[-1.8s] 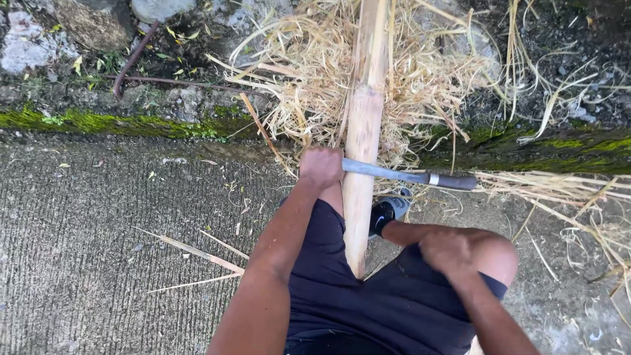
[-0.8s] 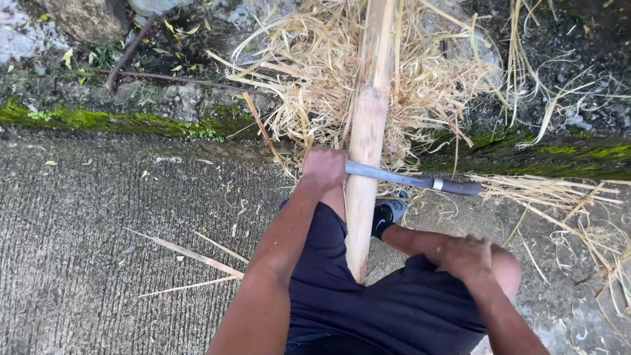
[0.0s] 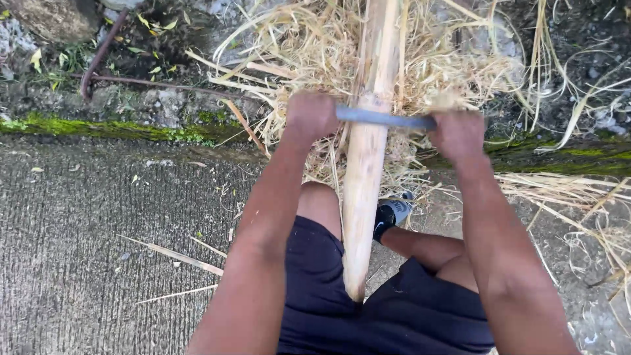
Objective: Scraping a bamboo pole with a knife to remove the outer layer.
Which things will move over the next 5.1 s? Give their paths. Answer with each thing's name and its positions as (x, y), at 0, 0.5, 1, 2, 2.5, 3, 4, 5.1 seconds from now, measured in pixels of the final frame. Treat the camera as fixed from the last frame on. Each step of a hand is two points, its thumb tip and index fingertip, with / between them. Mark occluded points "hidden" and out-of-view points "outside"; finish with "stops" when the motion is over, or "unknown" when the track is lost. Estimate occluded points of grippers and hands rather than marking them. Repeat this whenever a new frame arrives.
long knife with dark handle: (392, 120) (369, 163) (368, 146) (386, 125) (389, 97) (374, 195) (389, 179) (404, 74)
left hand: (328, 121)/(326, 117) (310, 165)/(306, 159) (310, 147)/(309, 144) (324, 114)/(317, 110) (317, 82)/(316, 86) (321, 180)/(318, 178) (335, 161)/(330, 160) (333, 69)/(326, 67)
right hand: (429, 131)/(434, 132) (410, 160)/(412, 160) (410, 145)/(413, 141) (430, 120)/(439, 131) (437, 103)/(444, 111) (419, 200)/(423, 204) (433, 183)/(439, 184) (462, 79)/(465, 90)

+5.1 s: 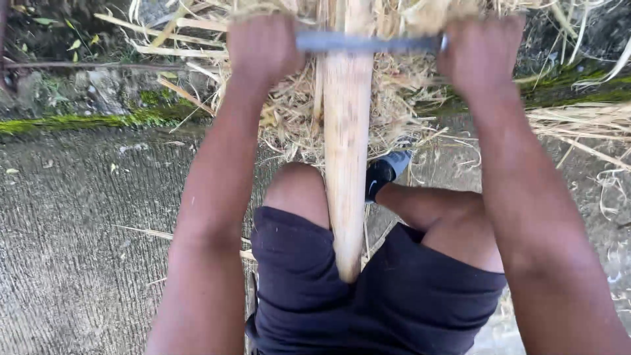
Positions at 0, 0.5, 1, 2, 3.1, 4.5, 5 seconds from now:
long knife with dark handle: (380, 44) (371, 94) (377, 73) (376, 195) (379, 28) (369, 140) (364, 153)
left hand: (292, 51)/(284, 48) (298, 96)/(289, 95) (305, 69)/(299, 67) (315, 191)/(308, 184) unknown
right hand: (452, 41)/(456, 55) (436, 82)/(441, 98) (439, 83)/(445, 95) (428, 188)/(433, 191) (439, 32)/(450, 30) (424, 124)/(436, 125) (421, 131)/(431, 132)

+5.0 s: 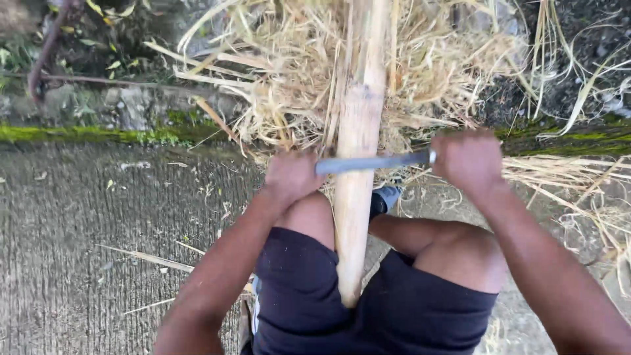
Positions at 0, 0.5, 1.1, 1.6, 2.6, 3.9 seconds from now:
long knife with dark handle: (383, 162) (399, 112) (398, 98) (398, 93) (394, 118) (384, 124)
left hand: (319, 165)/(310, 158) (334, 122)/(323, 117) (325, 105)/(313, 102) (325, 112)/(316, 106) (330, 128)/(321, 114) (397, 182)/(363, 156)
right hand: (439, 145)/(448, 148) (451, 107)/(468, 109) (452, 88)/(464, 86) (455, 99)/(466, 95) (447, 109)/(457, 113) (443, 149)/(448, 149)

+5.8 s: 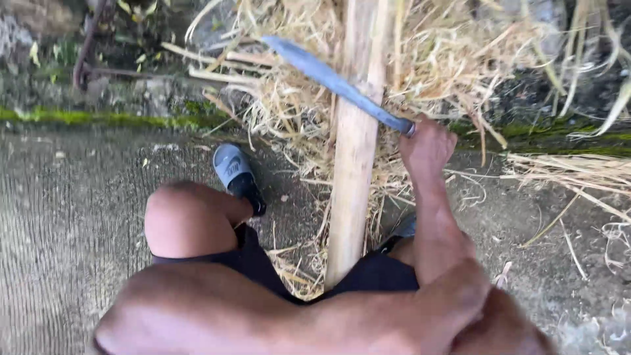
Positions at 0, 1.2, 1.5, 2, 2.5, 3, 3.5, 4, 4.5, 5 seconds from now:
long knife with dark handle: (357, 99) (380, 116) (374, 67) (370, 83) (371, 100) (371, 96) (382, 71) (381, 17) (377, 63) (369, 157)
left hand: (501, 352)/(484, 322) (339, 91)/(311, 108) (328, 58)/(309, 68) (324, 64)/(304, 81) (323, 90)/(303, 106) (327, 80)/(310, 91) (335, 73)/(308, 87) outside/(306, 14) (321, 52)/(298, 76) (325, 124)/(302, 141)
right hand: (403, 135)/(409, 135) (399, 128)/(429, 127) (404, 60)/(432, 79) (409, 70)/(425, 96) (410, 92)/(427, 114) (413, 80)/(429, 106) (435, 52)/(441, 82) outside/(440, 15) (429, 43)/(433, 69) (409, 142)/(426, 157)

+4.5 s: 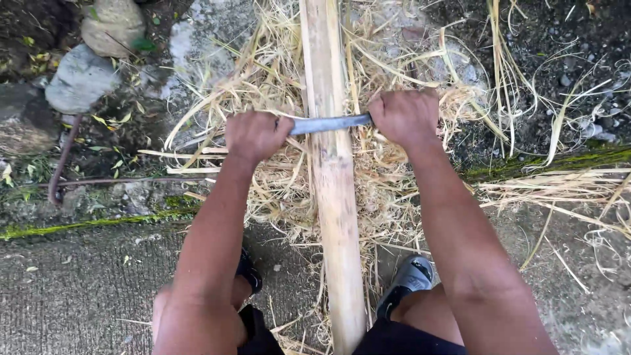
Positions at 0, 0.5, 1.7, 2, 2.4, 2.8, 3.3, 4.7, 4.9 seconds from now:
long knife with dark handle: (337, 122) (346, 206) (346, 159) (345, 168) (343, 158) (345, 158) (352, 175) (356, 189) (349, 170)
left hand: (285, 120)/(268, 143) (300, 183)/(280, 201) (300, 176)/(286, 171) (295, 174)/(283, 169) (294, 163)/(283, 165) (297, 158)/(287, 156) (298, 172)/(290, 171) (303, 166)/(293, 163) (299, 158)/(287, 157)
right hand: (378, 100)/(387, 120) (380, 187)/(399, 197) (381, 149)/(399, 170) (381, 152)/(397, 170) (382, 144)/(397, 162) (388, 139)/(403, 158) (388, 162)/(410, 183) (397, 189)/(411, 193) (393, 182)/(404, 184)

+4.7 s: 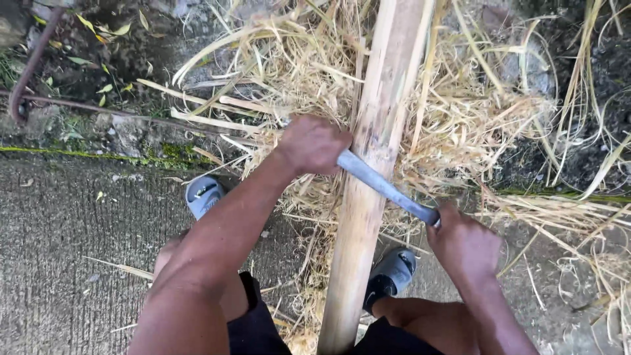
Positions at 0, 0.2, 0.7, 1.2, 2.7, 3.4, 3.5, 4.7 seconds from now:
long knife with dark handle: (392, 193) (390, 169) (385, 194) (387, 171) (399, 110) (383, 204) (392, 178) (384, 206)
left hand: (341, 153)/(329, 146) (338, 142)/(324, 138) (335, 149)/(324, 147) (329, 151)/(322, 139) (335, 104)/(323, 90) (332, 158)/(323, 156) (335, 148)/(324, 146) (326, 185)/(326, 167)
right hand: (436, 204)/(450, 212) (433, 195)/(444, 200) (422, 211)/(435, 216) (429, 191)/(440, 199) (440, 129)/(454, 134) (428, 195)/(435, 199) (430, 185)/(437, 190) (432, 200)/(447, 212)

